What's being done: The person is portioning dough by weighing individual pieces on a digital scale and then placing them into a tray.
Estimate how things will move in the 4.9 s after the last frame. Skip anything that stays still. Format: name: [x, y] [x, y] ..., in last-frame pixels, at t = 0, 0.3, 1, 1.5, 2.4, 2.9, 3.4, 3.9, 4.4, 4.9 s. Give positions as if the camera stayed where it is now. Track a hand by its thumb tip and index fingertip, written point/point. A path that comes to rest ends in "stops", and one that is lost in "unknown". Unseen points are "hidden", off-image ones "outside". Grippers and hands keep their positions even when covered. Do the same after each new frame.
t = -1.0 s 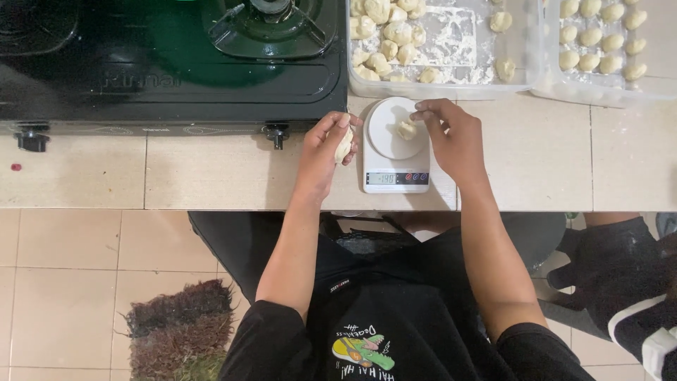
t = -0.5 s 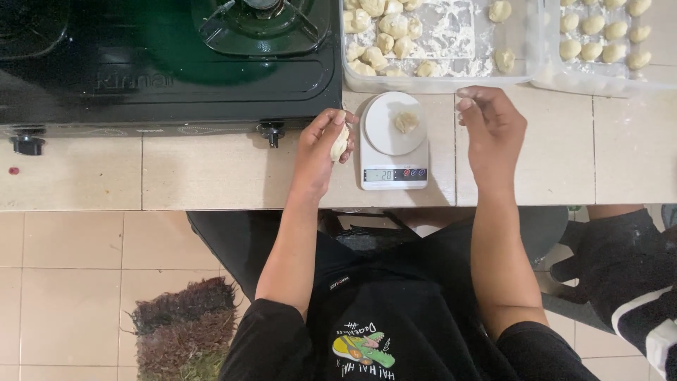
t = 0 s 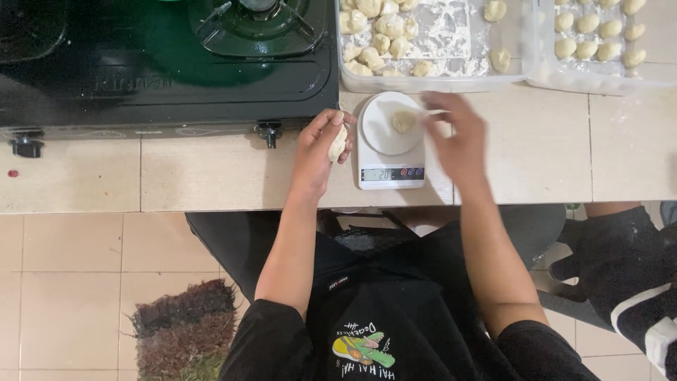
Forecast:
large dough lump: [337, 143] [338, 146] [343, 158] [342, 150] [340, 154] [339, 155] [349, 158] [347, 154] [346, 150] [334, 148]
small dough piece: [402, 121] [426, 71] outside outside outside hidden hidden hidden hidden hidden
small dough piece: [423, 68] [423, 68] [423, 68] [411, 67] [388, 127] stops
left hand: [341, 117]/[353, 120] [345, 121]/[358, 123] [360, 138]/[366, 151] [356, 130]/[364, 137] [353, 134]/[358, 139] [354, 133]/[357, 139] [346, 127]/[371, 132] [381, 141]/[392, 126] [338, 130]/[349, 110] [334, 122]/[345, 114]
right hand: [422, 116]/[423, 95] [415, 114]/[400, 95] outside [412, 78]/[435, 76] [419, 101]/[414, 102] [458, 108]/[456, 114] [393, 156]/[387, 133] [378, 154]/[381, 149] [415, 139]/[407, 135] [397, 126]/[394, 120]

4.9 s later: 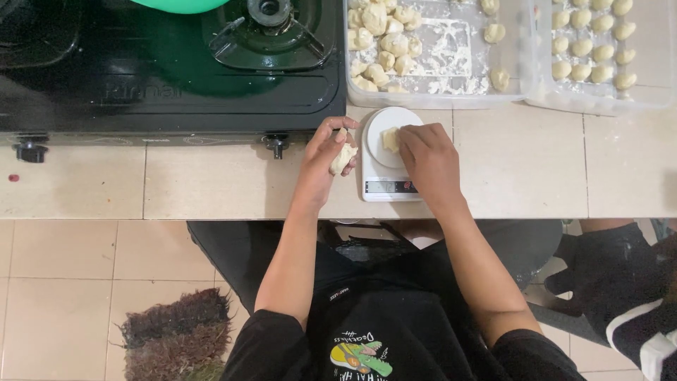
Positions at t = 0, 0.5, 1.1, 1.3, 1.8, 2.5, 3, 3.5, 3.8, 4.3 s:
large dough lump: [343, 159] [348, 159] [369, 167] [371, 176] [389, 172] [333, 143] [330, 142] [338, 146] [340, 146] [344, 147]
left hand: [343, 133]/[354, 126] [348, 134]/[361, 127] [371, 156]/[378, 127] [385, 165]/[386, 127] [399, 166]/[413, 147] [337, 131]/[349, 122] [334, 127]/[346, 120] [342, 132]/[353, 126] [346, 133]/[356, 127] [350, 138]/[360, 131]
right hand: [403, 139]/[400, 133] [437, 132]/[428, 117] [397, 174]/[401, 149] [381, 183]/[383, 173] [407, 162]/[400, 159] [408, 138]/[408, 130] [446, 138]/[434, 124] [486, 146]/[491, 142] [473, 147]/[475, 139] [419, 125]/[415, 103]

